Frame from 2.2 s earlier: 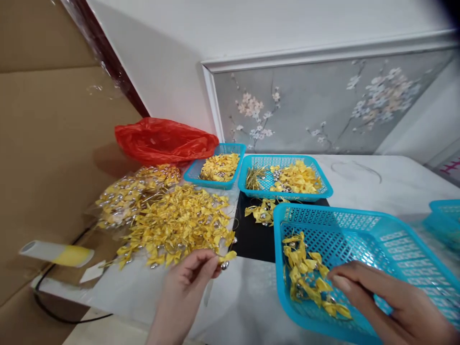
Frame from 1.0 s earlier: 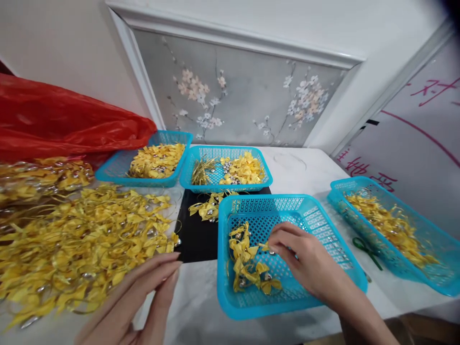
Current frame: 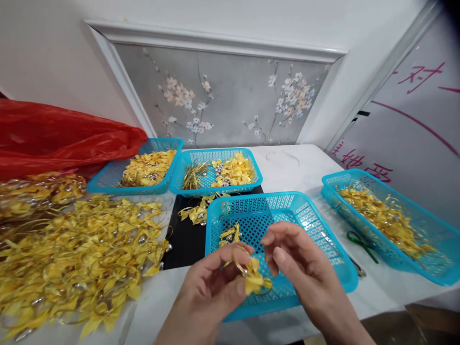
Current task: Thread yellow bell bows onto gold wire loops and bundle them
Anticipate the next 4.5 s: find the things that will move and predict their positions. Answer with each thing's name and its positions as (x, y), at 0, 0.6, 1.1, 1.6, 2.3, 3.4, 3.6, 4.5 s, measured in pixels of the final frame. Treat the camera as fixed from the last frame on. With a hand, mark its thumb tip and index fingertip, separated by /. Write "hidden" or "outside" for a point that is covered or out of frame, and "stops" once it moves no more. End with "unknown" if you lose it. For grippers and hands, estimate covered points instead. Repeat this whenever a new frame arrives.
yellow bell bow with gold loop: (251, 275) (252, 256) (252, 263) (262, 255) (265, 274) (253, 255) (252, 255) (253, 281)
left hand: (254, 275)/(249, 264) (237, 253)/(246, 263) (246, 259)/(255, 263) (254, 254)/(263, 267) (267, 264)/(265, 282) (253, 249)/(254, 257) (251, 249)/(252, 256) (261, 250)/(259, 258)
right hand: (274, 252)/(268, 238) (260, 261)/(253, 266) (265, 257)/(250, 254) (278, 252)/(272, 247) (271, 267)/(259, 249) (251, 269)/(248, 294) (253, 269)/(255, 293) (261, 265)/(267, 280)

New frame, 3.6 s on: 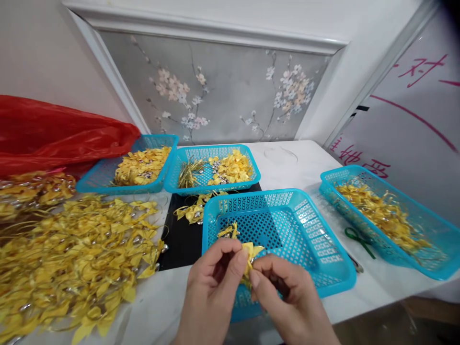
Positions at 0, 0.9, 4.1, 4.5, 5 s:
yellow bell bow with gold loop: (249, 257) (251, 284) (357, 224) (314, 234) (384, 193)
left hand: (249, 251)/(250, 257) (258, 252)/(257, 260) unknown
right hand: (251, 271)/(253, 295) (259, 266)/(265, 282) (366, 214)/(358, 224) (322, 220)/(317, 233) (382, 194)/(369, 194)

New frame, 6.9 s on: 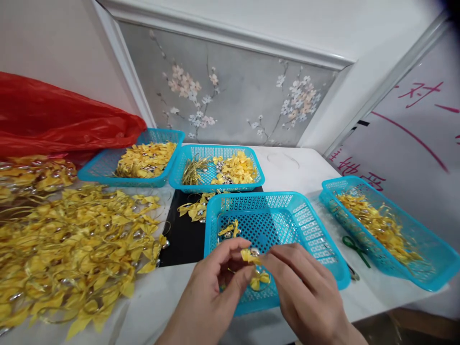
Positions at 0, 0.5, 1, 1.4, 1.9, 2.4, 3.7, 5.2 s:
yellow bell bow with gold loop: (250, 256) (258, 255) (246, 259) (231, 250) (232, 250) (266, 282) (260, 266) (263, 274)
yellow bell bow with gold loop: (253, 252) (257, 253) (261, 254) (254, 253) (250, 254) (269, 254) hidden (287, 246)
left hand: (254, 264)/(253, 246) (246, 250)/(257, 255) (244, 247)/(243, 272) (226, 234)/(225, 246) (228, 234)/(226, 244) (266, 265)/(262, 285) (253, 261)/(250, 275) (254, 274)/(262, 274)
right hand: (276, 267)/(257, 262) (259, 273)/(256, 243) (262, 269)/(252, 274) (268, 254)/(262, 262) (264, 258)/(258, 263) (266, 242)/(272, 266) (266, 271)/(264, 266) (275, 269)/(272, 278)

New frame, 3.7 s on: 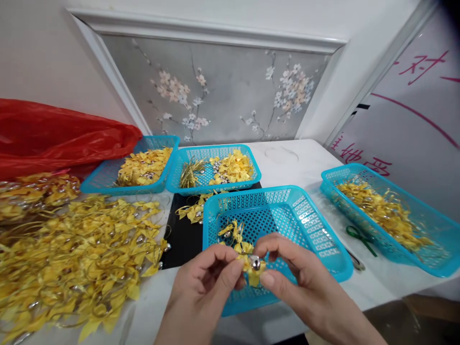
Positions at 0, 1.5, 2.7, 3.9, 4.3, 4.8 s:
left hand: (244, 260)/(243, 274) (244, 274)/(251, 274) (249, 272)/(248, 293) (241, 262)/(245, 270) (236, 259)/(240, 271) (242, 272)/(242, 254)
right hand: (257, 269)/(256, 265) (265, 267)/(262, 277) (256, 258)/(254, 276) (253, 279)/(248, 283) (250, 272)/(257, 309) (258, 260)/(261, 275)

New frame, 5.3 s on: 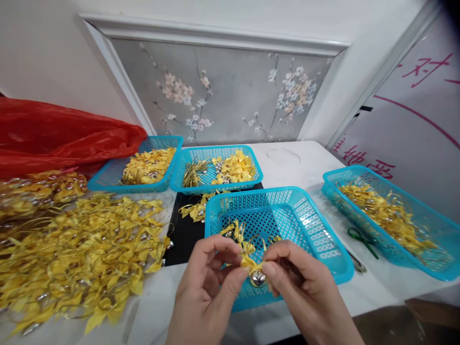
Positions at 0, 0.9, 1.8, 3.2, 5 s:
yellow bell bow with gold loop: (255, 270) (253, 280) (252, 264) (184, 268) (181, 295)
left hand: (244, 263)/(237, 252) (249, 260)/(254, 284) (251, 258)/(244, 253) (190, 260)/(187, 276) unknown
right hand: (264, 261)/(264, 277) (258, 267)/(258, 282) (270, 253)/(261, 245) (255, 268)/(245, 264) (205, 283)/(193, 303)

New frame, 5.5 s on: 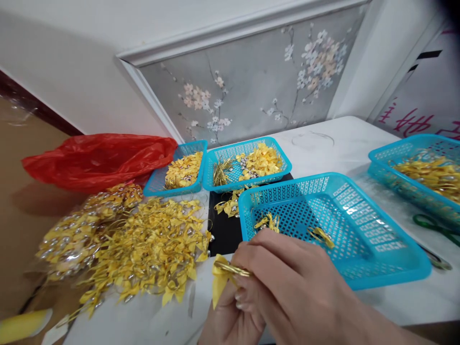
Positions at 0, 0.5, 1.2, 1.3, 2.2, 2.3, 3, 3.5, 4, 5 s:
yellow bell bow with gold loop: (223, 275) (227, 273) (229, 274) (228, 273) (212, 254) (212, 253) (245, 265) (254, 290) stops
right hand: (250, 269)/(234, 276) (245, 264)/(233, 280) (262, 278)/(242, 292) (262, 257)/(239, 269) (257, 256)/(233, 250) (256, 256)/(234, 252) (282, 244)/(265, 236) (269, 274)/(261, 296) (290, 272)/(267, 288) (283, 285)/(275, 299)

